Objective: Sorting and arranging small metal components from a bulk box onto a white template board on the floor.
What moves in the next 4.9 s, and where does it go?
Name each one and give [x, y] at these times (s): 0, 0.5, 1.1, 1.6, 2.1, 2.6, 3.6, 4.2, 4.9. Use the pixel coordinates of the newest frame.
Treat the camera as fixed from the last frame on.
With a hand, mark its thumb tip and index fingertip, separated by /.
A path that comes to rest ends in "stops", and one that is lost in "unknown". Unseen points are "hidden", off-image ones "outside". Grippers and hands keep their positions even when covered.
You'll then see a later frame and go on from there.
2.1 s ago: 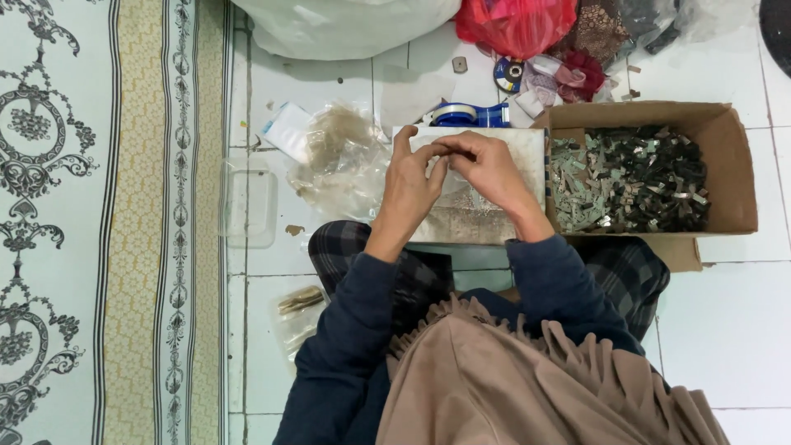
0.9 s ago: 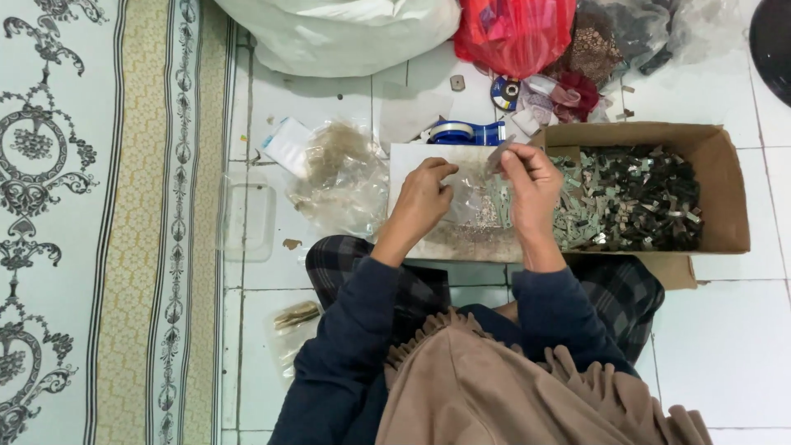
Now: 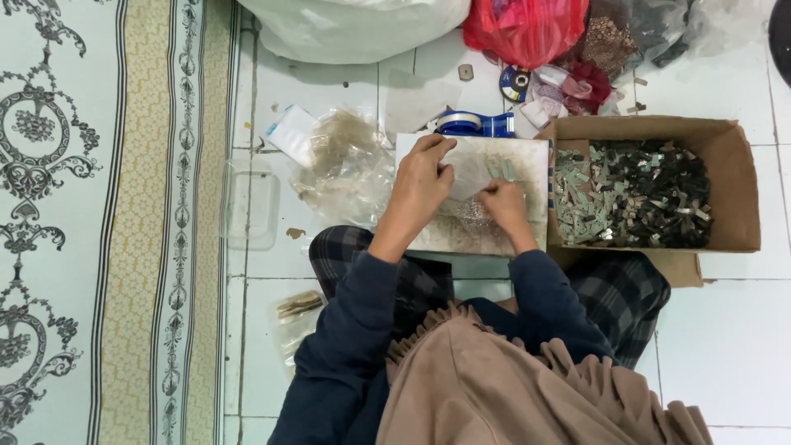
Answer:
left hand: [447, 166]/[454, 139] [452, 164]/[459, 137] [447, 174]/[451, 146] [457, 171]/[459, 144] [431, 180]/[433, 148] [451, 180]/[453, 152] [449, 174]/[452, 142] [455, 166]/[456, 138] [458, 183]/[459, 151]
right hand: [482, 196]/[483, 194] [500, 143]/[506, 135] [494, 178]/[503, 176] [493, 149]/[501, 143] [515, 177]/[519, 175] [523, 177]/[524, 173] [503, 171]/[503, 173] [515, 143]/[514, 134] [506, 180]/[511, 179]

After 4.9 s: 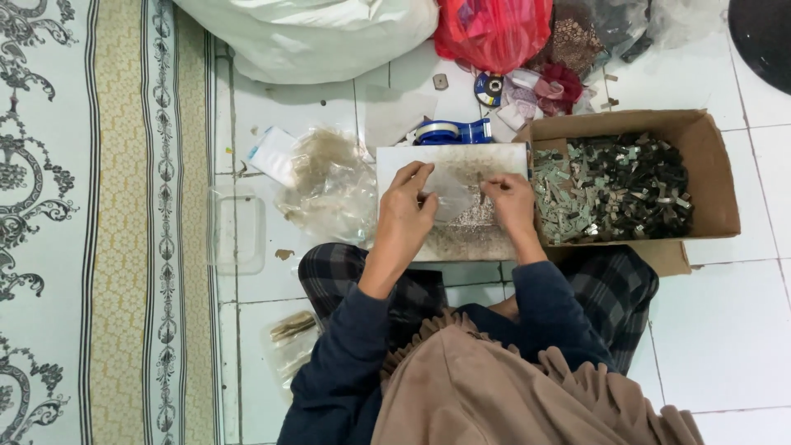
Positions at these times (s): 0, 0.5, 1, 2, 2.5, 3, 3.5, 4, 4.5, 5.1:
small clear plastic bag: [450, 195] [460, 189] [459, 196] [447, 196] [455, 198] [455, 198] [466, 194] [450, 190] [452, 188] [439, 185]
small metal strip: [483, 188] [516, 171] hidden hidden hidden hidden hidden hidden hidden hidden
small metal strip: hidden hidden hidden hidden hidden [494, 209] [488, 166] hidden hidden hidden
left hand: [431, 194]/[430, 163] [441, 186]/[439, 156] [442, 191]/[439, 156] [428, 193]/[426, 157] [439, 198]/[439, 167] [438, 197]/[439, 167] [445, 193]/[447, 161] [432, 187]/[431, 153] [430, 183]/[428, 151] [418, 180]/[415, 147]
right hand: [484, 183]/[489, 182] [495, 167]/[501, 160] [497, 210]/[503, 205] [508, 198]/[518, 194] [507, 209]/[510, 195] [497, 216]/[505, 212] [488, 174]/[493, 168] [500, 225]/[506, 218] [501, 180]/[505, 176] [458, 195]/[456, 164]

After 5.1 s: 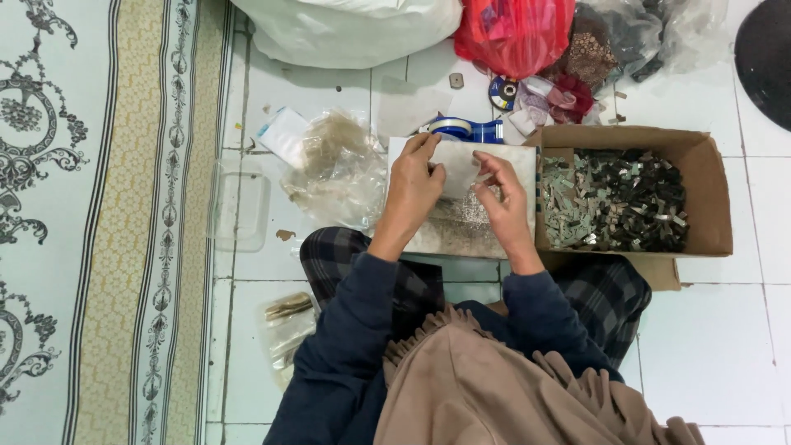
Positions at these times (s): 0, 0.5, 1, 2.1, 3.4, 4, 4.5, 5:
small clear plastic bag: [457, 171] [441, 178] [443, 182] [458, 186] [434, 167] [458, 123] [451, 188] [455, 185]
left hand: [438, 163]/[437, 131] [421, 179]/[420, 146] [423, 180]/[425, 149] [434, 187]/[434, 155] [397, 160]/[396, 140] [408, 171]/[414, 146] [435, 188]/[450, 175] [420, 211]/[438, 183]
right hand: [474, 183]/[475, 152] [455, 176]/[460, 164] [456, 200]/[457, 180] [495, 160]/[505, 137] [460, 166]/[465, 167] [479, 115]/[480, 120] [469, 214]/[462, 208] [472, 202]/[470, 198]

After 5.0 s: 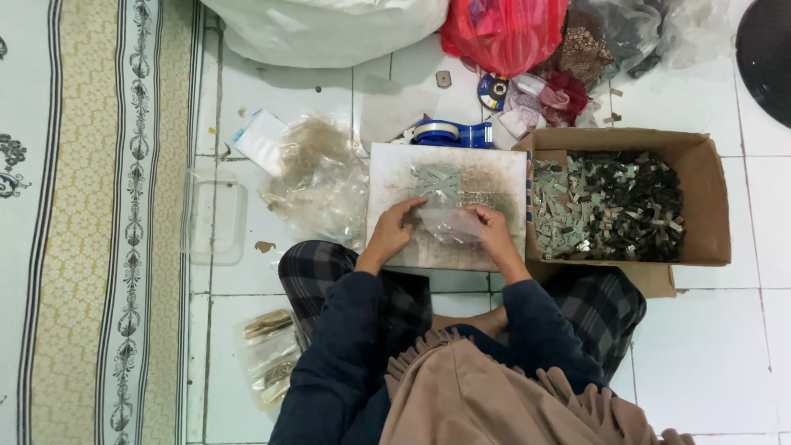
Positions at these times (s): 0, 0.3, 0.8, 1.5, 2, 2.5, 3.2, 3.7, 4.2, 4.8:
small clear plastic bag: [442, 200] [436, 188] [451, 132] [435, 201] [436, 217] [435, 229] [433, 220] [435, 219] [436, 216] [438, 211]
left hand: [406, 229]/[425, 199] [422, 197]/[418, 198] [429, 131]/[426, 136] [416, 225]/[411, 197] [416, 246]/[422, 233] [421, 253]/[427, 244] [432, 252]/[430, 234] [424, 246]/[430, 236] [421, 226]/[416, 224] [435, 230]/[439, 223]
right hand: [461, 218]/[458, 214] [448, 195]/[451, 204] [464, 125]/[468, 142] [455, 212]/[455, 192] [459, 239]/[454, 217] [462, 254]/[456, 234] [458, 243]/[452, 219] [448, 255]/[447, 243] [454, 222]/[455, 214] [449, 214]/[454, 212]

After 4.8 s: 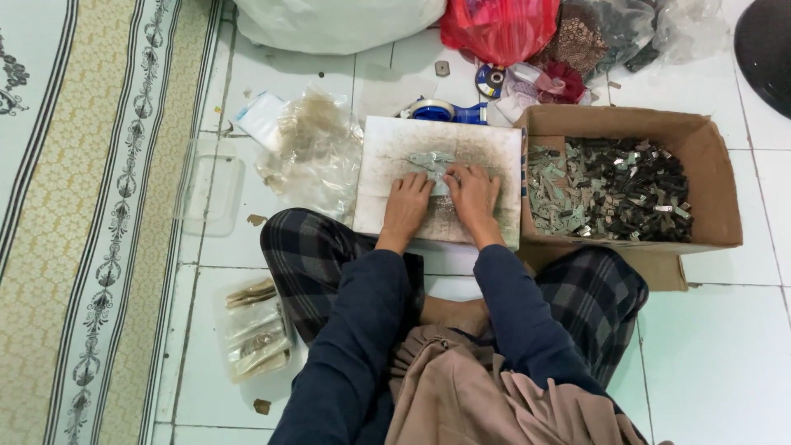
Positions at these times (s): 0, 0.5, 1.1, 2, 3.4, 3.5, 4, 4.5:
piece of clear tape: hidden hidden hidden hidden hidden [471, 111] [474, 91] [501, 104]
left hand: [429, 189]/[434, 182] [427, 193]/[428, 185] [416, 182]/[416, 179] [418, 174]/[419, 169] stops
right hand: [444, 176]/[450, 175] [441, 196]/[443, 183] [449, 182]/[447, 177] [446, 175]/[450, 174] [474, 116]/[472, 117] [475, 114]/[472, 114] [475, 101]/[470, 89] [503, 112]/[503, 102]

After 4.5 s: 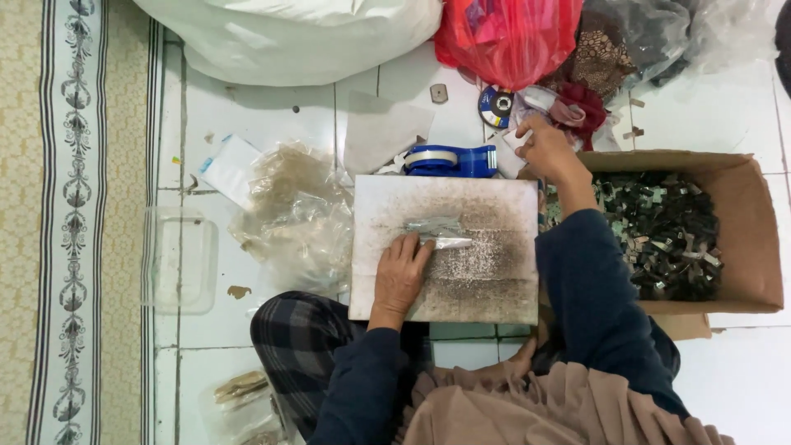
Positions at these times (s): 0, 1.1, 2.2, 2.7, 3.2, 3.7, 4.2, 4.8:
small clear plastic bag: [436, 232] [439, 232] [437, 235] [440, 234] [428, 228] [344, 290] [198, 398] [200, 405]
piece of clear tape: [518, 142] [513, 124] [449, 221] hidden hidden hidden hidden hidden
left hand: [427, 247]/[432, 242] [429, 248]/[434, 242] [428, 249]/[432, 245] [440, 251]/[430, 235] [426, 242]/[431, 235] [324, 290]/[328, 284] [182, 398]/[187, 390] [186, 423]/[179, 411]
right hand: [520, 153]/[519, 139] [511, 139]/[517, 117] [458, 236]/[448, 212] [450, 234]/[457, 189] [445, 251]/[439, 229] [364, 288]/[362, 279] [212, 391]/[209, 385] [211, 403]/[223, 397]

